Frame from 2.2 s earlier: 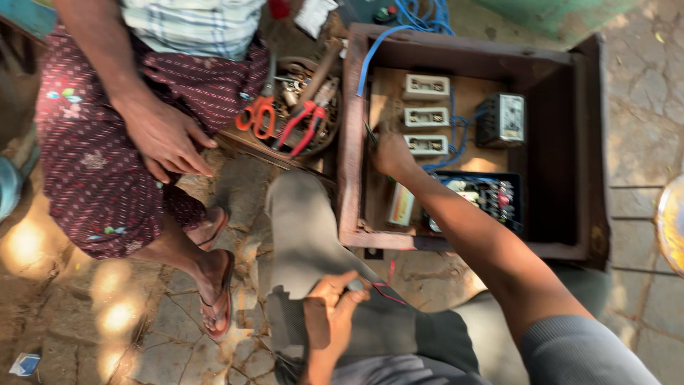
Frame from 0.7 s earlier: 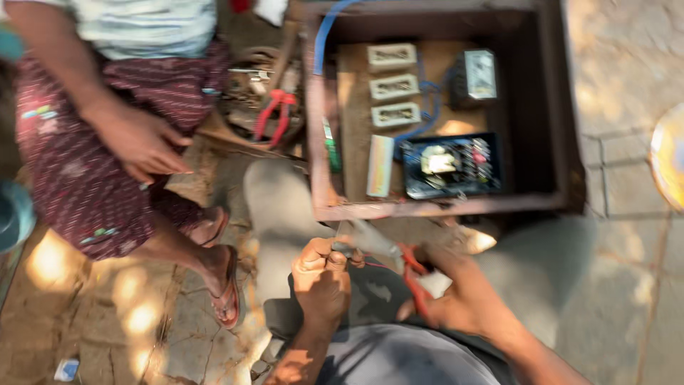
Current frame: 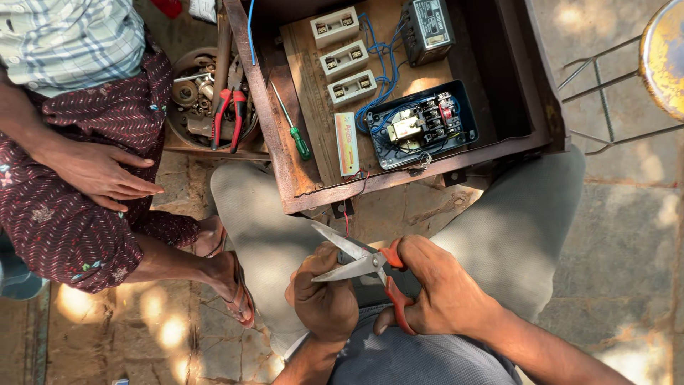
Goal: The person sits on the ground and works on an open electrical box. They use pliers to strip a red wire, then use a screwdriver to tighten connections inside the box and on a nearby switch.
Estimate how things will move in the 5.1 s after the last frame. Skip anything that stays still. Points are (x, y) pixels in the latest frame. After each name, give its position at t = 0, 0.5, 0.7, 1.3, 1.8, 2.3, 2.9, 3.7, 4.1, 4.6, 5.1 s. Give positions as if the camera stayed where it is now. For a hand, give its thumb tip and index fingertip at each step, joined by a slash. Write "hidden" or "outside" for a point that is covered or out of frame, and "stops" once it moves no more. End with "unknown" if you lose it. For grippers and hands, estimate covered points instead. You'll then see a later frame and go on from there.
orange-handled scissors: (376, 263) (376, 261) (371, 259) (369, 257) (368, 253) (370, 250) (330, 128) (210, 111) stops
small grey rubber grommet: (344, 257) (342, 251) (336, 250) (332, 248) (329, 244) (314, 234) (297, 224) (263, 237) (323, 227) (405, 214) (402, 232)
thin red and black wire: (346, 218) (346, 218) (346, 218) (346, 218) (346, 218) (346, 218) (346, 218) (346, 218) (346, 218) (346, 217) (366, 219)
left hand: (341, 261)/(336, 256) (343, 262)/(340, 248) (335, 262)/(337, 246) (333, 257)/(336, 248) (327, 254)/(335, 250) (326, 245)/(339, 244) (290, 235)/(301, 210) (260, 242)/(267, 235) (353, 172)/(354, 167) (369, 255)/(368, 238) (387, 242)/(389, 242)
right hand: (388, 286)/(395, 267) (373, 295)/(401, 275) (376, 283)/(396, 271) (376, 274)/(390, 266) (375, 269)/(394, 267) (364, 289)/(398, 269) (348, 173)/(354, 147) (290, 137)/(291, 122) (382, 169)/(384, 152) (405, 218)/(400, 204) (414, 235)/(402, 234)

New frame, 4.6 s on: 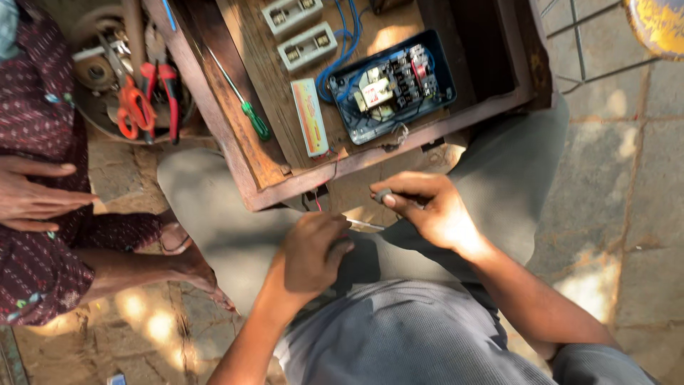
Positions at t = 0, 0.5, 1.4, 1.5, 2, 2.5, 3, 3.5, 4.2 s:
small grey rubber grommet: (383, 196) (381, 212) (378, 215) (377, 215) (378, 216) (378, 218) (373, 232) (368, 239) hidden
thin red and black wire: (318, 205) (345, 208) (349, 207) (348, 206) (346, 208) (347, 209) (349, 206) (357, 206) (316, 130)
left hand: (348, 245)/(345, 226) (367, 232)/(368, 229) (375, 227)/(372, 217) (376, 226)/(372, 218) (372, 231)/(372, 219) (379, 230)/(374, 222) (370, 237)/(366, 221) (376, 247)/(372, 228) (286, 95)/(270, 75)
right hand: (384, 200)/(376, 186) (394, 214)/(381, 213) (387, 221)/(383, 210) (388, 222)/(380, 205) (386, 226)/(380, 207) (385, 226)/(379, 211) (380, 236)/(376, 225) (379, 239)/(377, 235) (398, 68)/(397, 41)

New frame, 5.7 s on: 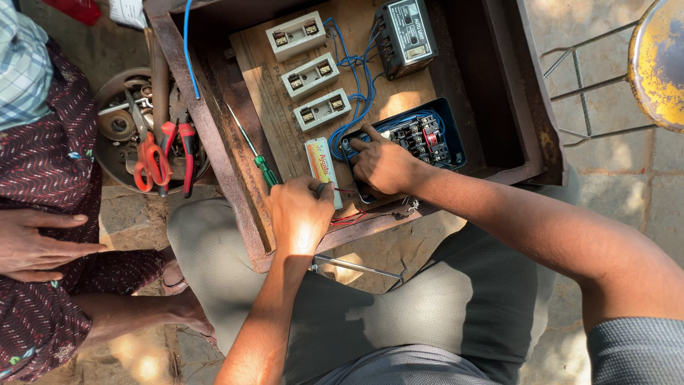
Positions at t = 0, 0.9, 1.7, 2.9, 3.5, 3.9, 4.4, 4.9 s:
left hand: (331, 184)/(322, 187) (341, 189)/(333, 194) (338, 197)/(333, 184) (324, 193)/(325, 182) (334, 190)/(334, 198) (328, 195)/(330, 193) (331, 191)/(331, 185) (335, 191)/(333, 181)
right hand: (361, 174)/(371, 172) (356, 175)/(368, 174) (365, 186)/(364, 174) (405, 178)/(399, 175) (410, 178)/(407, 178) (342, 173)/(343, 170) (347, 178)/(354, 169) (349, 175)/(356, 170)

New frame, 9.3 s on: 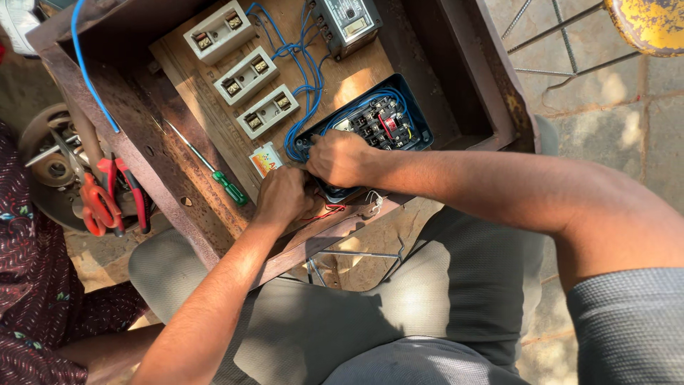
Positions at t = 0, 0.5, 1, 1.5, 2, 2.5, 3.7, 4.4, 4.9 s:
thin red and black wire: (331, 209) (334, 204) (333, 206) (338, 203) (341, 197) (338, 198) (336, 205) stops
left hand: (310, 195)/(303, 190) (318, 185)/(315, 178) (320, 187)/(319, 178) (316, 184)/(319, 176) (321, 181)/(312, 177) (320, 179)/(319, 175) (318, 183)/(310, 190) (318, 188)/(308, 188) (322, 189)/(312, 185)
right hand: (319, 169)/(320, 161) (331, 178)/(333, 160) (330, 172)/(329, 159) (332, 164)/(330, 152) (341, 171)/(339, 151) (337, 173)/(334, 152) (316, 165)/(316, 160) (326, 176)/(338, 171) (318, 173)/(313, 159)

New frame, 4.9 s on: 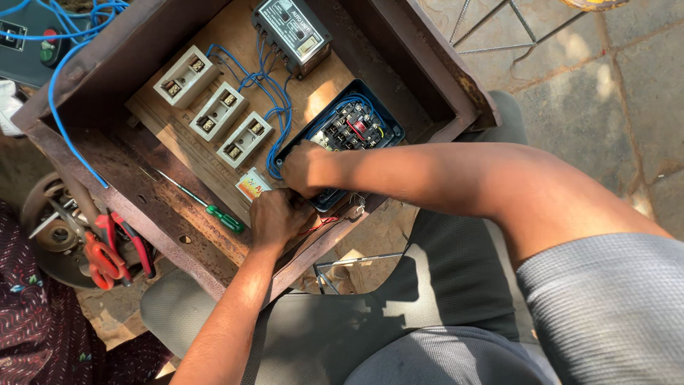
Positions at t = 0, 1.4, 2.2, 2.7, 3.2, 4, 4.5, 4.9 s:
thin red and black wire: (327, 221) (324, 217) (326, 192) (339, 181) (359, 164) (388, 125) (398, 131) (429, 87)
left hand: (312, 204)/(301, 202) (302, 199)/(304, 192) (297, 208)/(292, 193) (295, 208)/(303, 218) (288, 209)/(283, 206) (292, 224)/(259, 162) (231, 241)/(169, 224) (277, 219)/(206, 210)
right hand: (306, 190)/(300, 178) (324, 172)/(320, 158) (359, 177)/(358, 170) (395, 152)/(396, 145) (428, 124)/(434, 116) (419, 82)/(425, 81) (421, 106)/(412, 114) (476, 46)/(469, 64)

